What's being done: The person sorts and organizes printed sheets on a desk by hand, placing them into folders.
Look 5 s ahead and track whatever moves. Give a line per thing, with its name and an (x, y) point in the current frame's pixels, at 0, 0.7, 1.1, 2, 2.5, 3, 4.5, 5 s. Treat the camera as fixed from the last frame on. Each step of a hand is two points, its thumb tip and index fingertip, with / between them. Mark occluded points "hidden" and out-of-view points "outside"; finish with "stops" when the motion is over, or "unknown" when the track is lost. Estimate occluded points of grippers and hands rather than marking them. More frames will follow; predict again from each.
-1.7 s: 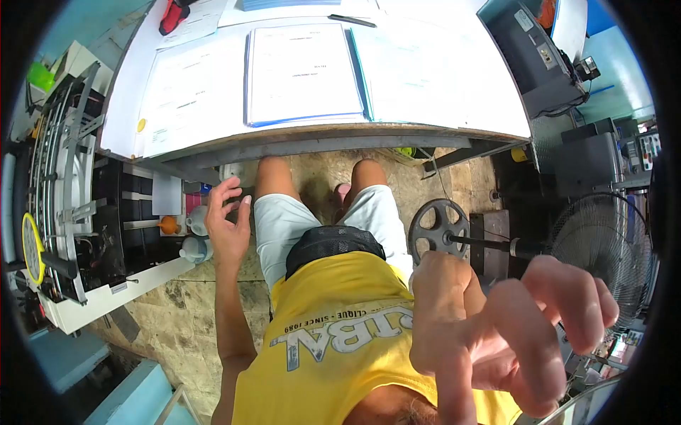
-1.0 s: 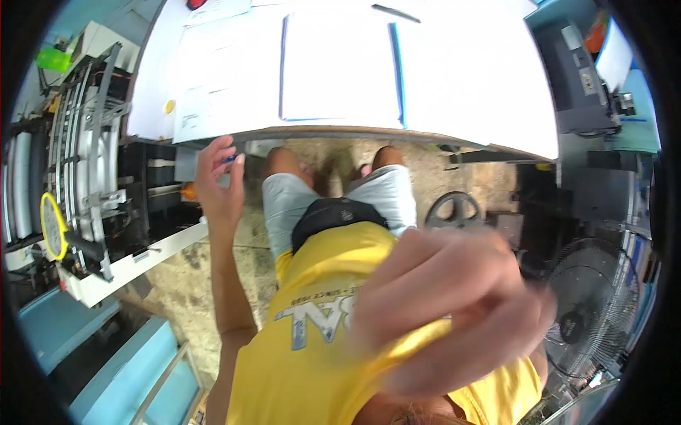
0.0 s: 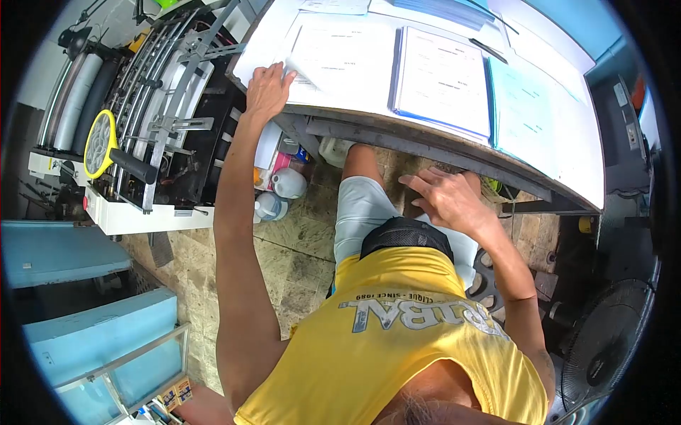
bundle of white, pink and blue printed sheets: (340, 58) (343, 63) (343, 63) (378, 65) (452, 76) (456, 79) (536, 125) (527, 115)
left hand: (294, 75)/(280, 65) (383, 172)/(385, 157) (331, 122)/(323, 95) (418, 156)/(424, 133) (431, 141)/(438, 116) (423, 127)/(430, 118) (459, 142)/(463, 124) (310, 109)/(316, 99)
right hand: (426, 204)/(407, 180) (384, 142)/(368, 159) (385, 131)/(389, 138) (410, 89)/(405, 76) (464, 113)/(463, 105) (466, 116)/(465, 109) (542, 172)/(537, 158) (546, 169)/(542, 155)

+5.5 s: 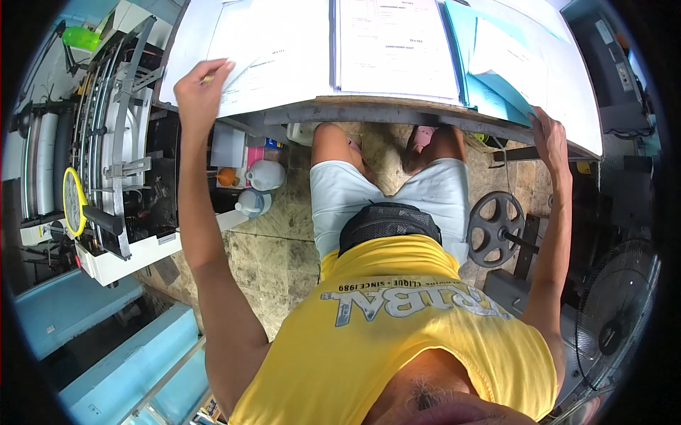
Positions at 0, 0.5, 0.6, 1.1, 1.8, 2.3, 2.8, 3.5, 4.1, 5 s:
bundle of white, pink and blue printed sheets: (509, 62) (509, 55) (513, 52) (411, 22) (417, 12) (509, 68) (506, 64) (508, 62) (516, 51) (407, 29)
white printed sheet: (266, 51) (381, 33) (380, 33) (380, 62) hidden hidden hidden hidden hidden hidden
white printed sheet: hidden (272, 53) (272, 53) (272, 53) (272, 53) (272, 53) (272, 53) (269, 50) (357, 22) hidden
left hand: (232, 67)/(230, 60) (384, 84)/(400, 72) (387, 93)/(401, 81) (388, 94)/(393, 87) (484, 128)/(489, 112) (495, 113)/(494, 109) (276, 116)/(263, 89) (223, 87)/(221, 88) (377, 67)/(398, 56) (393, 89)/(396, 84)
right hand: (534, 117)/(532, 106) (538, 104)/(534, 99) (537, 96)/(533, 90) (442, 62)/(428, 48) (474, 32)/(455, 19) (524, 128)/(524, 110) (531, 124)/(525, 108) (536, 118)/(532, 108) (544, 95)/(540, 88) (425, 79)/(428, 74)

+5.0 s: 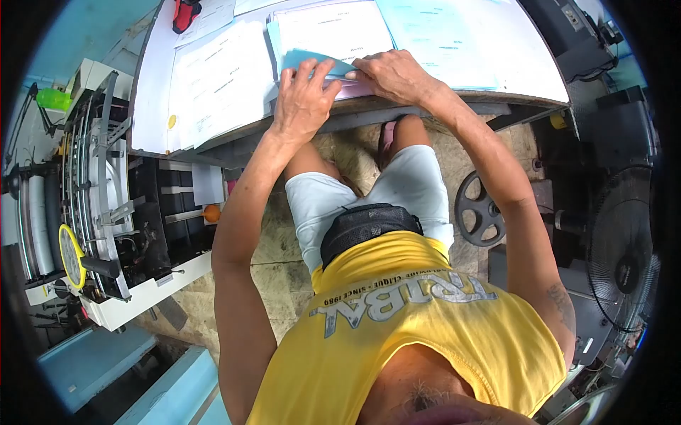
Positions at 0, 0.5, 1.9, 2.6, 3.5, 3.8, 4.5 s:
bundle of white, pink and blue printed sheets: (332, 34) (338, 37) (433, 26) (440, 39) (441, 30) (454, 4) (329, 35)
white printed sheet: (221, 83) (221, 83) (221, 83) (221, 83) (217, 76) (295, 31) hidden
left hand: (331, 93)/(333, 87) (334, 86)/(334, 86) (436, 101)/(437, 90) (439, 75)/(439, 76) (210, 119)/(211, 101) (307, 76)/(322, 61) (325, 98)/(326, 93)
right hand: (360, 75)/(363, 70) (346, 145)/(350, 157) (483, 58)/(465, 46) (472, 100)/(471, 78) (489, 65)/(487, 60) (484, 41)/(481, 37) (351, 71)/(357, 60)

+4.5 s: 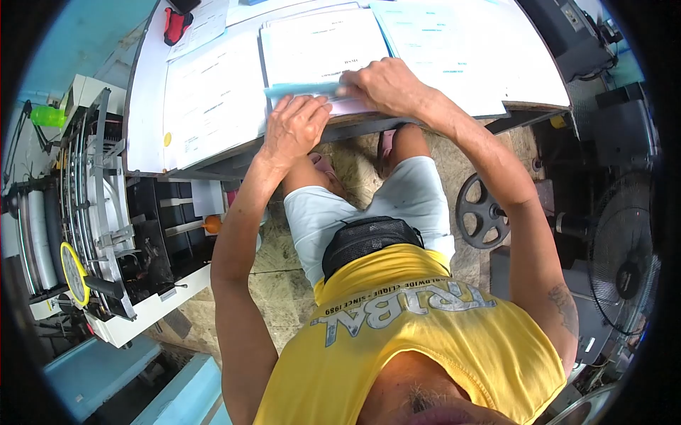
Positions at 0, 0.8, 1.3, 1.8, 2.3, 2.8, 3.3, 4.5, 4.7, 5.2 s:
bundle of white, pink and blue printed sheets: (325, 48) (439, 35) (441, 45) (442, 39) (440, 24) (413, 24) (331, 47) (428, 31) (440, 48) (434, 47)
white printed sheet: (215, 98) (215, 98) (215, 98) (215, 97) (274, 51) (324, 61) hidden hidden hidden hidden
left hand: (322, 115)/(323, 110) (426, 115)/(427, 111) (346, 128)/(339, 106) (206, 161)/(204, 149) (301, 81)/(316, 64) (332, 121)/(334, 109) (341, 102)/(337, 94) (426, 107)/(426, 102) (430, 99)/(429, 95) (222, 156)/(210, 136)
right hand: (348, 86)/(354, 73) (487, 71)/(468, 59) (485, 97)/(470, 82) (484, 88)/(475, 78) (477, 63)/(474, 58) (427, 38)/(419, 25) (357, 95)/(356, 81) (481, 68)/(464, 53) (471, 104)/(461, 84) (474, 101)/(459, 79)

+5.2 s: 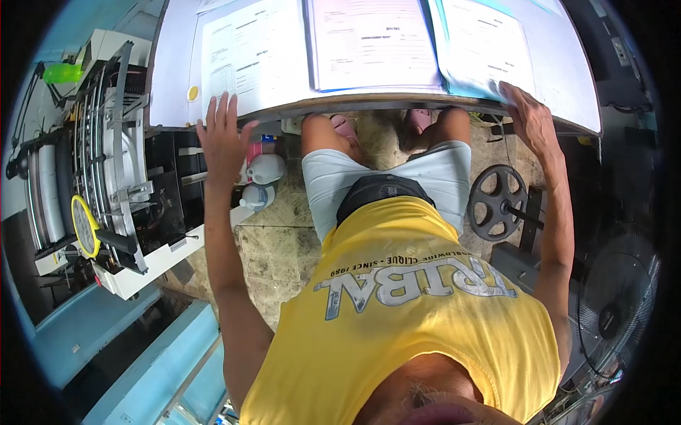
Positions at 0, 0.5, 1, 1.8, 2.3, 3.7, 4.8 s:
bundle of white, pink and blue printed sheets: (484, 45) (489, 40) (516, 41) (378, 22) (470, 23) (494, 31) (383, 24)
white printed sheet: (253, 55) (249, 51) (363, 31) hidden hidden hidden hidden
white printed sheet: hidden hidden (256, 57) (256, 57) (256, 57) (257, 38) hidden
left hand: (253, 117)/(243, 96) (228, 90)/(229, 68) (357, 85)/(369, 70) (402, 96)/(400, 82) (466, 107)/(471, 95) (277, 67)/(288, 40) (361, 93)/(363, 84)
right hand: (513, 107)/(503, 82) (527, 89)/(523, 80) (532, 59)/(527, 50) (408, 70)/(402, 56) (524, 60)/(507, 43) (533, 77)/(528, 74) (397, 88)/(394, 71)

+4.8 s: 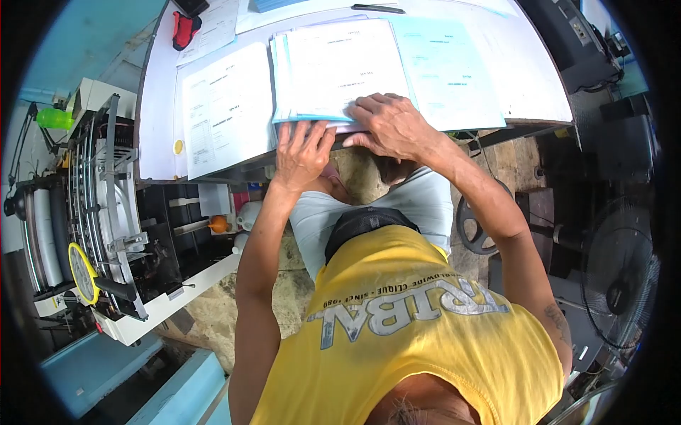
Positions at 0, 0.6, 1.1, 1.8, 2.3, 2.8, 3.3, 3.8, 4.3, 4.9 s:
bundle of white, pink and blue printed sheets: (343, 66) (411, 41) (457, 70) (451, 62) (460, 50) (461, 46) (437, 42) (343, 54) (339, 50) (342, 34)
white printed sheet: (226, 108) (226, 108) (226, 108) (228, 114) (267, 79) (335, 66) (335, 66) (320, 99) (320, 90) (335, 64)
left hand: (330, 135)/(331, 127) (425, 139)/(432, 118) (442, 121)/(439, 116) (219, 179)/(218, 163) (287, 116)/(319, 88) (332, 118)/(346, 109) (330, 119)/(347, 110) (319, 119)/(344, 105) (334, 111)/(353, 90) (315, 96)/(326, 77)
right hand: (362, 126)/(358, 111) (466, 71)/(449, 59) (473, 128)/(471, 109) (479, 107)/(476, 100) (496, 81)/(493, 79) (486, 63)/(482, 62) (454, 44)/(452, 30) (370, 95)/(364, 88) (363, 86)/(363, 79) (373, 56)/(376, 64)

